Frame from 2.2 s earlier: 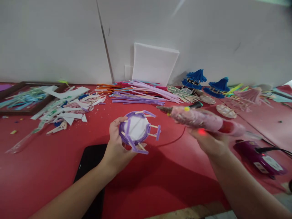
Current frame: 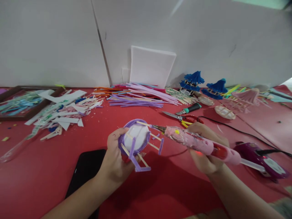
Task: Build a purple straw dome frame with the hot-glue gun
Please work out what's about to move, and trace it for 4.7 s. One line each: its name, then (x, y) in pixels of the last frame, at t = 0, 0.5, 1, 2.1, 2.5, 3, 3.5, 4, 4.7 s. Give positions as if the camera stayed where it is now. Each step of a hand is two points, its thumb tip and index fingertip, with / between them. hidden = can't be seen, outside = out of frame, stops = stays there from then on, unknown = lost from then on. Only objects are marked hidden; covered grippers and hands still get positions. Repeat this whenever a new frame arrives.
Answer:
purple straw frame with round white base: (137, 140) (137, 140) (137, 140) (136, 140) (136, 138) (152, 168) (145, 172) (142, 165) (147, 166)
pink hot-glue gun: (198, 144) (200, 144) (198, 146) (193, 150) (196, 121) (183, 138) (195, 140) stops
short purple straw piece: hidden hidden hidden hidden hidden (142, 128) (142, 128) (139, 126) (149, 131)
left hand: (143, 151)/(128, 131) (142, 152)/(129, 132) (144, 152)/(127, 132) (143, 150)/(130, 135) (143, 150)/(130, 131) (149, 189)/(153, 147) (135, 179)/(146, 151) (133, 163)/(133, 155) (127, 151)/(129, 144)
right hand: (190, 144)/(189, 143) (189, 145)/(189, 145) (191, 145)/(184, 138) (190, 150)/(183, 142) (189, 129)/(185, 117) (193, 137)/(182, 127) (156, 129)/(151, 130) (144, 127)/(142, 128) (158, 131)/(150, 133)

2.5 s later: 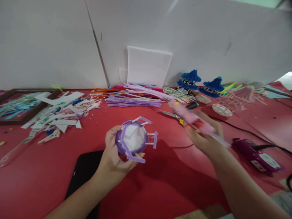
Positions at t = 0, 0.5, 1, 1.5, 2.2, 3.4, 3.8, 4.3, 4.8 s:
purple straw frame with round white base: (134, 138) (151, 167) (144, 172) (141, 165) (146, 166) stops
pink hot-glue gun: (193, 120) (181, 137) (193, 139) stops
short purple straw piece: hidden (141, 128) (141, 128) (138, 126) (147, 131) (151, 142) (151, 141) (150, 143) (150, 145)
left hand: (142, 150)/(128, 131) (148, 188)/(151, 147) (134, 179)/(145, 151) (133, 163)/(132, 155) (125, 152)/(127, 144) (145, 143)/(141, 143) (147, 142)/(143, 143) (145, 141)/(141, 144) (145, 141)/(142, 145)
right hand: (186, 128)/(182, 116) (191, 136)/(180, 126) (154, 128)/(150, 130) (143, 127)/(141, 128) (156, 131)/(148, 133) (158, 141)/(160, 144) (157, 139)/(162, 145) (156, 144)/(159, 148) (156, 144)/(159, 149)

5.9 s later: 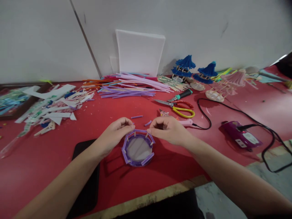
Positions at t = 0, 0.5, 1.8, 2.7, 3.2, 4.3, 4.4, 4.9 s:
left hand: (135, 126)/(133, 128) (137, 127)/(134, 128) (138, 128)/(135, 128) (135, 126)/(134, 127) (136, 127)/(135, 129) (144, 133)/(145, 133) stops
right hand: (147, 131)/(152, 134) (152, 124)/(149, 127) (155, 130)/(143, 136) (155, 130)/(143, 137) (152, 128)/(143, 131) (151, 139)/(160, 145) (151, 138)/(160, 145) (149, 140)/(158, 145)

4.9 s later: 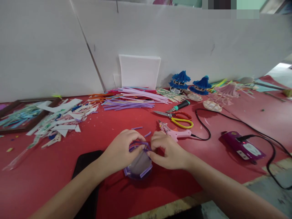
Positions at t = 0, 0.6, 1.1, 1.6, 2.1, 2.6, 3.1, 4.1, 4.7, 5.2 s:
left hand: (143, 146)/(145, 144) (143, 144)/(145, 144) (145, 144)/(146, 145) (136, 135)/(138, 133) (137, 138)/(136, 137) (137, 138)/(136, 138) (137, 139)/(136, 139) (137, 139)/(136, 139) (128, 135)/(129, 136) (136, 142)/(138, 143)
right hand: (149, 152)/(157, 157) (155, 147)/(160, 156) (156, 144)/(159, 154) (154, 144)/(145, 143) (156, 144)/(145, 146) (154, 144)/(144, 146) (155, 143)/(145, 145) (157, 141)/(147, 146) (158, 142)/(146, 147) (147, 142)/(146, 149)

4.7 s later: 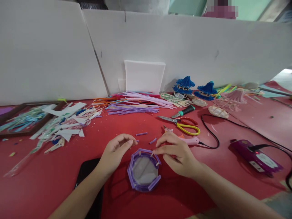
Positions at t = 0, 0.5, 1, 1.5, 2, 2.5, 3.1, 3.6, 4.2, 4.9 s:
purple straw frame with round white base: (145, 171) (145, 171) (145, 171) (145, 171) (145, 171) (145, 171) (145, 171) (145, 171) (145, 169) (149, 148)
short purple straw piece: (146, 151) (147, 153) (147, 153) (148, 152) (147, 152) (147, 152) (147, 152) (147, 152) (145, 153) (153, 139)
left hand: (134, 141)/(135, 143) (143, 149)/(144, 151) (143, 149)/(144, 156) (143, 149)/(141, 157) (138, 142)/(140, 143) (128, 136)/(131, 139) (119, 129)/(123, 135) (134, 155)/(143, 141) (136, 146)/(141, 148) (142, 152)/(133, 134)
right hand: (166, 150)/(153, 155) (154, 150)/(153, 157) (153, 149)/(153, 155) (158, 146)/(160, 155) (161, 140)/(160, 148) (118, 119)/(125, 124) (129, 138)/(132, 143) (159, 147)/(161, 152) (151, 156)/(157, 164) (160, 141)/(164, 150)

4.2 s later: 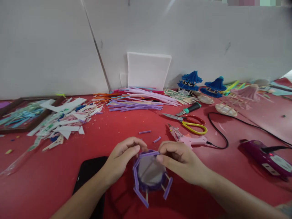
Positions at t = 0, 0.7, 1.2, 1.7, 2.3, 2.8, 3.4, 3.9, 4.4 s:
purple straw frame with round white base: (151, 172) (155, 149) (154, 147) (156, 146) (155, 145) (147, 144) (148, 159) (149, 159) (144, 155)
pink hot-glue gun: (186, 140) (186, 140) (186, 140) (186, 140) (186, 140) (186, 140) (186, 140) (184, 142) (182, 122)
short purple straw piece: (150, 154) (159, 139) (159, 141) (163, 139) (159, 133) (157, 130) (155, 142) stops
left hand: (140, 146)/(146, 148) (148, 153)/(137, 132) (150, 159)/(137, 133) (152, 166)/(139, 131) (148, 158)/(138, 131) (133, 132)/(133, 131) (133, 152)/(129, 144) (140, 167)/(135, 145) (142, 173)/(120, 137)
right hand: (157, 157)/(163, 166) (167, 142)/(172, 151) (167, 139)/(167, 147) (171, 138)/(175, 149) (173, 137)/(168, 139) (163, 148)/(160, 148) (189, 136)/(187, 136) (198, 145)/(184, 134) (182, 130)/(178, 129)

